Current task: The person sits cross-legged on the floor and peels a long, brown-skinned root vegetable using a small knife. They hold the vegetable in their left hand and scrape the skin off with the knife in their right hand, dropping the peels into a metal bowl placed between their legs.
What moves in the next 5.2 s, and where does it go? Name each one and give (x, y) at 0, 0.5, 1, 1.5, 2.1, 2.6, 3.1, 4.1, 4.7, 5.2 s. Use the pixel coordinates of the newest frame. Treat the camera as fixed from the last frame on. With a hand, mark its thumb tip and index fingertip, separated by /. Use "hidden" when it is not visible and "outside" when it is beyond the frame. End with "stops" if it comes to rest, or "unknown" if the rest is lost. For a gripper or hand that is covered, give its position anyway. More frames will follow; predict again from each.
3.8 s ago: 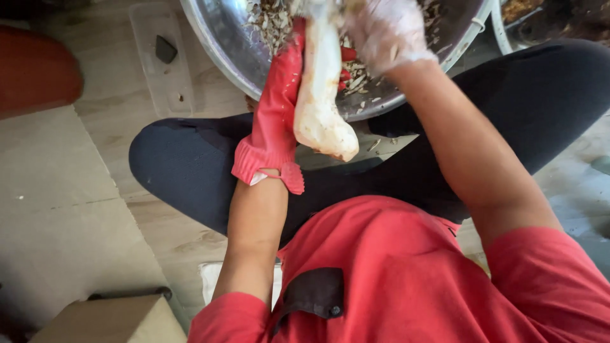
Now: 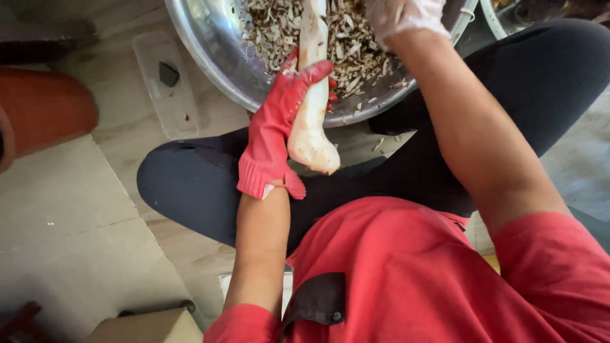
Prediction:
long pale root vegetable: (313, 81) (305, 86) (303, 85) (296, 88) (294, 83) (313, 88) (316, 82) (318, 79) (317, 77) (314, 85)
small yellow-handled knife: hidden (330, 28) (328, 14) (327, 23) hidden hidden hidden hidden hidden (329, 20)
left hand: (328, 66)/(314, 43) (301, 50)/(315, 47) (302, 50)/(315, 34) (288, 43)/(314, 52) (286, 48)/(312, 22) (315, 58)/(334, 58) (314, 54)/(328, 36) (337, 63)/(303, 46) (330, 57)/(321, 40) (313, 48)/(333, 57)
right hand: (384, 17)/(376, 5) (323, 39)/(332, 20) (353, 27)/(336, 18) (325, 33)/(345, 28) (364, 30)/(352, 10) (362, 14)/outside unknown

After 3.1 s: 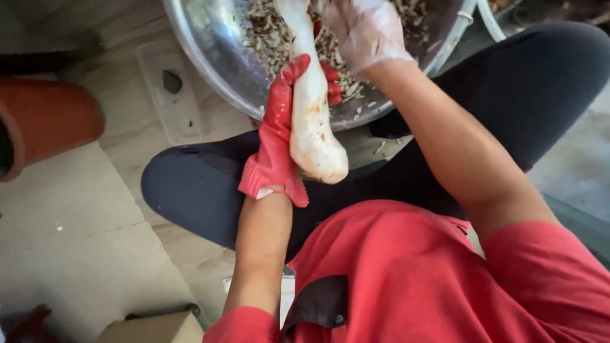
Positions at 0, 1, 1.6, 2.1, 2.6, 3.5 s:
small yellow-handled knife: hidden hidden hidden (320, 25) (331, 14) hidden
left hand: (305, 61)/(319, 41) (327, 68)/(295, 52) (320, 63)/(312, 46) (302, 55)/(324, 62) (297, 58)/(311, 43) (304, 59)/(315, 36)

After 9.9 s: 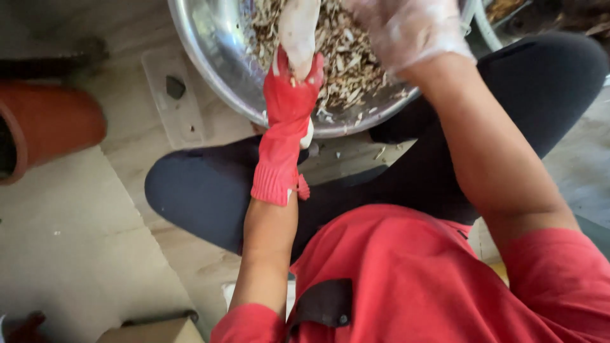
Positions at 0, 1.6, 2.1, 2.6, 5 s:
long pale root vegetable: (299, 52) (281, 58) (304, 63) (296, 61) (292, 63)
small yellow-handled knife: hidden (374, 50) (353, 21) (330, 33) (338, 24)
left hand: (318, 57)/(290, 42) (195, 58)/(215, 33) (307, 86)/(307, 71) (297, 88)/(305, 72) (279, 92)/(310, 82)
right hand: (369, 22)/(358, 1) (367, 13)/(361, 44) (373, 50)/(365, 48) (326, 48)/(332, 52) (352, 48)/(352, 43)

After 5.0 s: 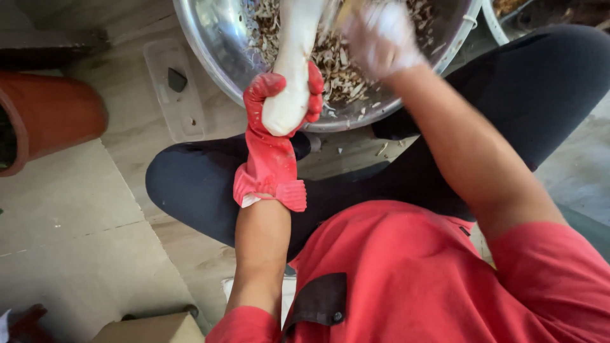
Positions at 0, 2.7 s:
long pale root vegetable: (295, 52) (322, 47)
left hand: (281, 82)/(313, 72) (310, 102)/(299, 63)
right hand: (355, 39)/(355, 34) (382, 18)/(379, 18)

